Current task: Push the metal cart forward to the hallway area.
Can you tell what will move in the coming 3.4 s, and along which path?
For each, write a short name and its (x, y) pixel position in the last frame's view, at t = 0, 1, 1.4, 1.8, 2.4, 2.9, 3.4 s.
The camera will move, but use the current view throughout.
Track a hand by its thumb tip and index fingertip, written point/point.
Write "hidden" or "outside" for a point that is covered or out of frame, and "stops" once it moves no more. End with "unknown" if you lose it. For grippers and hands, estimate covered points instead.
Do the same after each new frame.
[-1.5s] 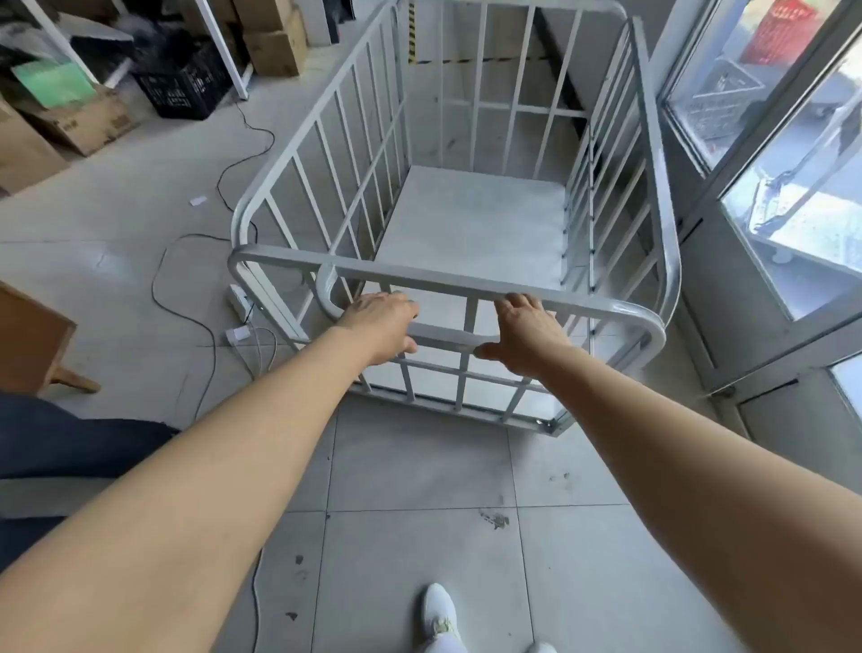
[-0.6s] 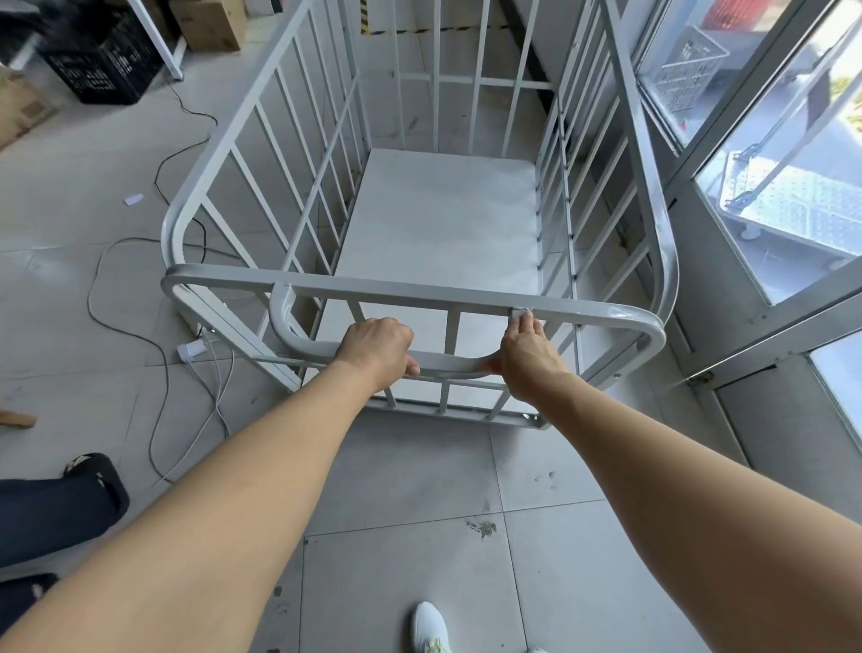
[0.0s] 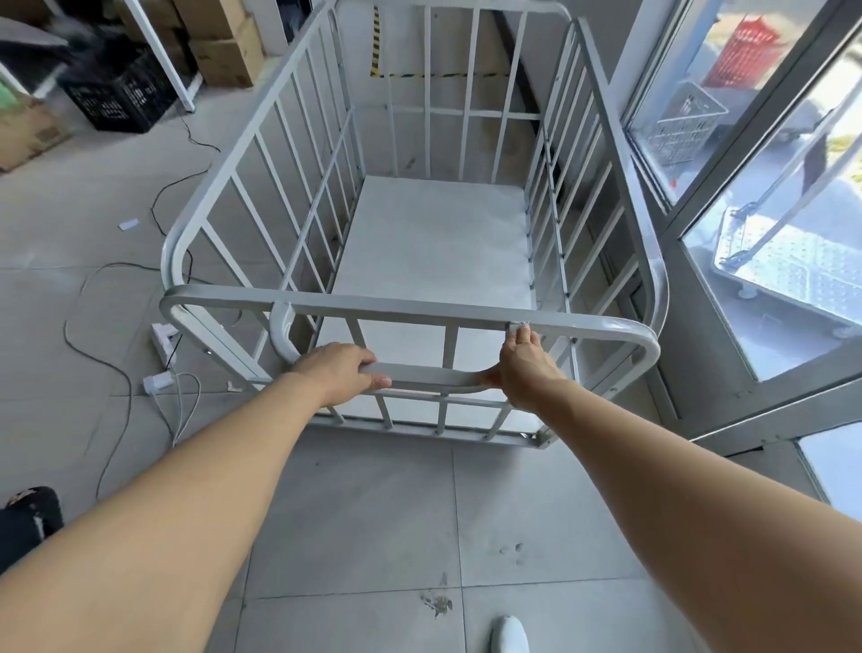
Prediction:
white metal cage cart: (431, 256) (483, 119) (474, 76) (460, 48) (467, 6) outside outside
left hand: (392, 379)/(373, 379) (472, 198)/(446, 205) (465, 148)/(443, 158) (461, 104)/(440, 115) (467, 50)/(448, 58) (458, 13)/(443, 18) outside
right hand: (500, 373)/(524, 323) (531, 197)/(543, 199) (543, 147)/(530, 155) (529, 115)/(517, 121) (520, 62)/(510, 68) (507, 26)/(498, 31) outside/(474, 0)

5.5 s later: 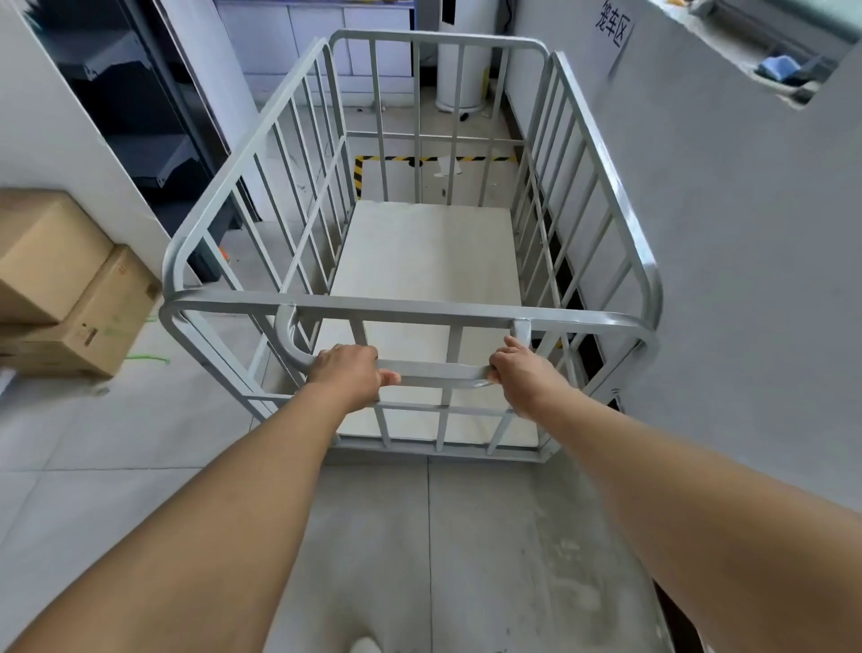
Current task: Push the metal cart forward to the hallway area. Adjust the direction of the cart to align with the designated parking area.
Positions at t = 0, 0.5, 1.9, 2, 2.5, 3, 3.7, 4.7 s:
white metal cage cart: (427, 272) (396, 194) (375, 91) (375, 89) (389, 85) (447, 89) (470, 92) (474, 104)
left hand: (397, 367)/(371, 369) (365, 273)/(343, 278) (352, 142)/(338, 147) (352, 139)/(338, 143) (348, 139)/(344, 133) (466, 120)/(459, 118) (498, 135)/(482, 140) (480, 143)/(465, 143)
right hand: (499, 369)/(493, 369) (455, 283)/(447, 284) (417, 155)/(415, 161) (416, 152)/(413, 160) (413, 136)/(412, 136) (514, 136)/(521, 139) (531, 133)/(522, 124) (509, 147)/(505, 145)

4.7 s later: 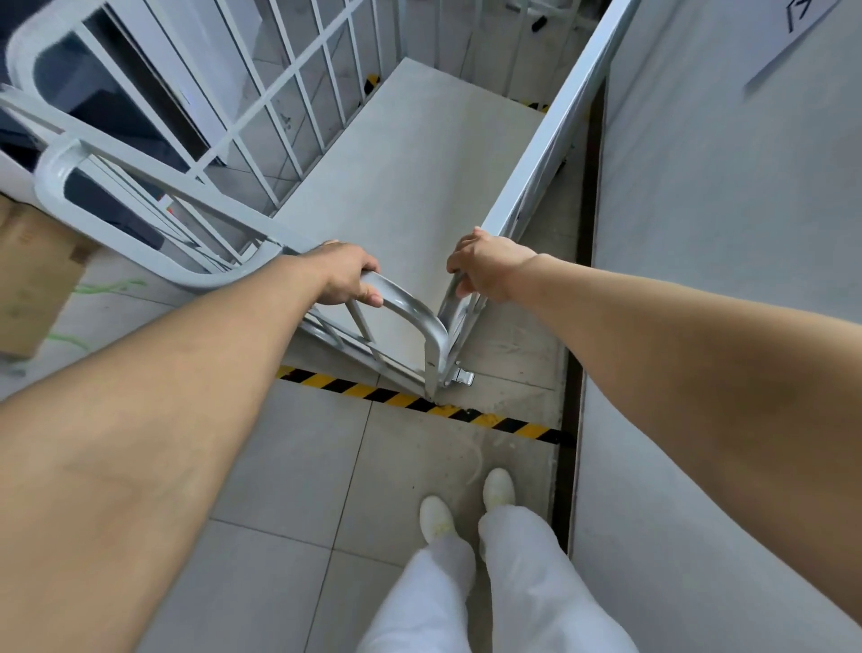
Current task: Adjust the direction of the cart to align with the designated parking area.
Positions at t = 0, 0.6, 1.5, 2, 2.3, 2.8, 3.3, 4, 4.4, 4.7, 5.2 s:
white metal cage cart: (404, 195) (388, 207) (418, 215) (419, 219) (424, 219) (438, 206) (441, 191) (441, 188) (440, 185) (433, 193) (423, 178)
left hand: (383, 298)/(375, 269) (392, 299)/(379, 286) (410, 297)/(394, 266) (407, 291)/(390, 257) (406, 292)/(390, 261) (404, 300)/(391, 266) (397, 303)/(384, 270) (393, 304)/(385, 269) (392, 298)/(383, 263) (381, 290)/(381, 259) (388, 280)/(383, 249)
right hand: (456, 288)/(459, 270) (465, 286)/(460, 268) (478, 286)/(480, 272) (478, 285)/(478, 272) (476, 288)/(477, 272) (477, 293)/(479, 273) (474, 285)/(481, 267) (472, 283)/(478, 265) (470, 282)/(477, 265) (475, 283)/(475, 267) (444, 265)/(443, 252)

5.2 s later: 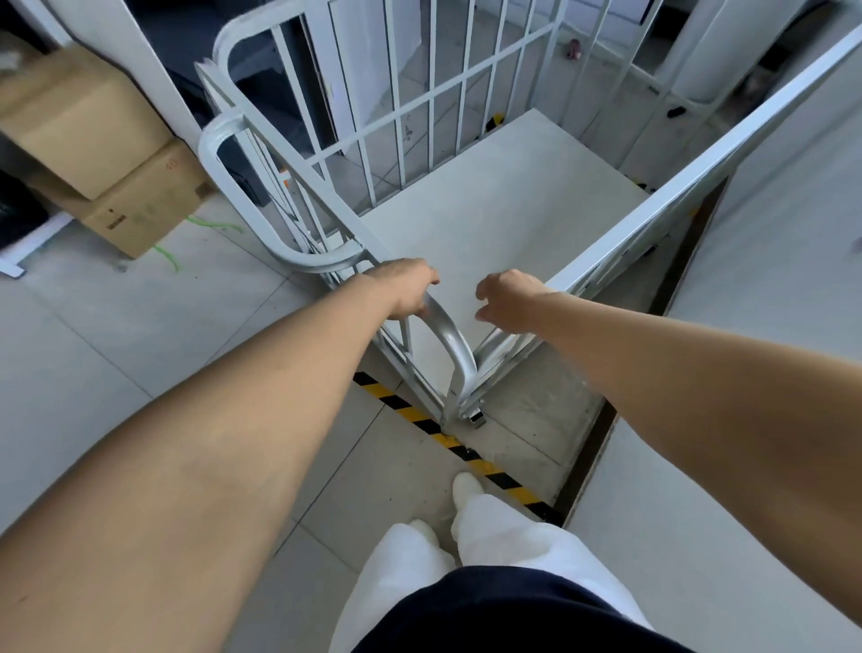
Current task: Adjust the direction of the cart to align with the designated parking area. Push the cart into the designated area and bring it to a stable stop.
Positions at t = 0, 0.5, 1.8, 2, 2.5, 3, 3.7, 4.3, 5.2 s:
white metal cage cart: (488, 229) (508, 230) (508, 230) (508, 230) outside outside (346, 6) outside (337, 2)
left hand: (425, 305)/(433, 276) (276, 199)/(289, 185) outside outside outside outside outside/(324, 6) outside (301, 18)/(298, 33)
right hand: (478, 310)/(483, 297) (319, 212)/(339, 209) (156, 5)/(182, 24) outside/(214, 16) outside/(233, 3) outside/(262, 13) outside/(304, 27) (285, 2)/(288, 8) (265, 37)/(275, 53)

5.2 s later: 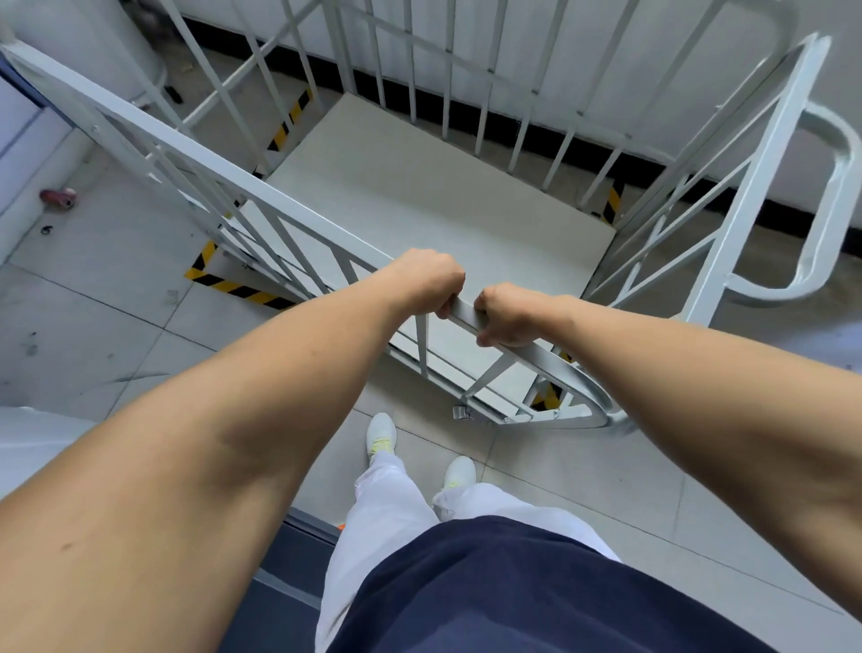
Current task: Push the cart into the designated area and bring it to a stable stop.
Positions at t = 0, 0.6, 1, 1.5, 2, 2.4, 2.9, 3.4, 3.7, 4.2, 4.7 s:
white metal cage cart: (424, 229) (431, 232) (437, 229) (448, 233) (470, 227) (480, 233) (491, 245) (490, 245) (493, 255) (501, 273) (499, 276)
left hand: (430, 298)/(440, 309) (434, 298)/(440, 303) (433, 299)/(437, 303) (433, 299)/(439, 304) (481, 309)/(484, 306) (490, 307)/(489, 300) (482, 312)/(484, 305) (476, 314)/(475, 308) (474, 309)/(476, 313) stops
right hand: (481, 338)/(486, 328) (476, 334)/(502, 339) (486, 342)/(517, 345) (520, 355)/(569, 379) (568, 352)/(611, 383) (573, 349)/(609, 385) (575, 348)/(617, 380) (572, 353)/(612, 385) (571, 357)/(593, 394) (562, 355)/(604, 396) (562, 356)/(605, 398)

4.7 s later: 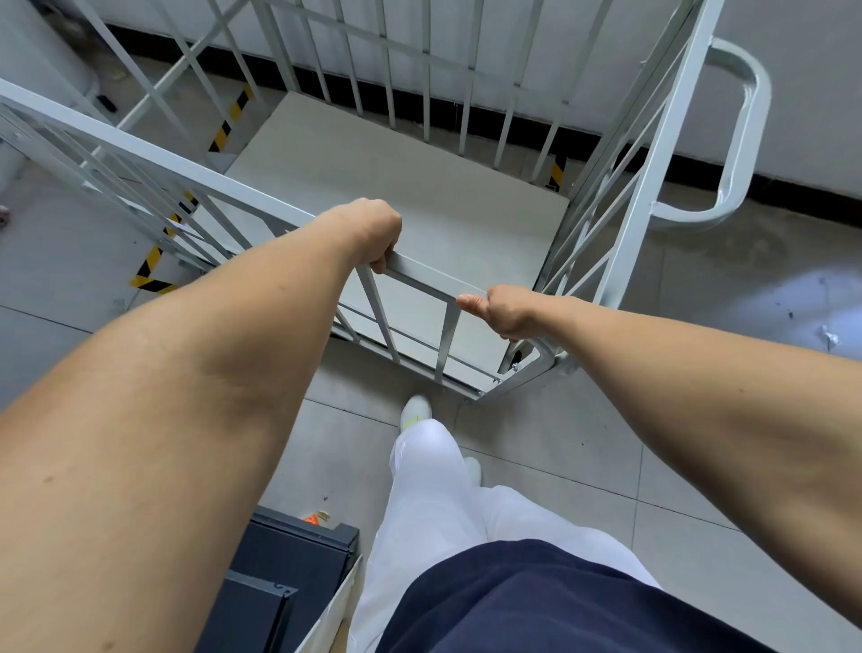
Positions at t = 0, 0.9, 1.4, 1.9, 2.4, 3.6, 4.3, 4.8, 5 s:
white metal cage cart: (391, 222) (412, 208) (538, 211) (540, 213) (558, 205) (566, 197) (583, 191) (603, 167) (607, 158)
left hand: (364, 259)/(375, 263) (449, 248)/(459, 238) (650, 270)/(626, 261) (625, 300)/(604, 291) (610, 291)/(593, 287) (605, 289)/(593, 287) (638, 268)/(603, 273) (664, 223)/(625, 228) (673, 189)/(641, 207)
right hand: (457, 294)/(501, 330) (521, 285)/(544, 284) (684, 244)/(674, 230) (664, 250)/(640, 219) (656, 230)/(616, 199) (659, 221)/(617, 203) (682, 232)/(644, 190) (710, 164)/(692, 156) (716, 167)/(721, 163)

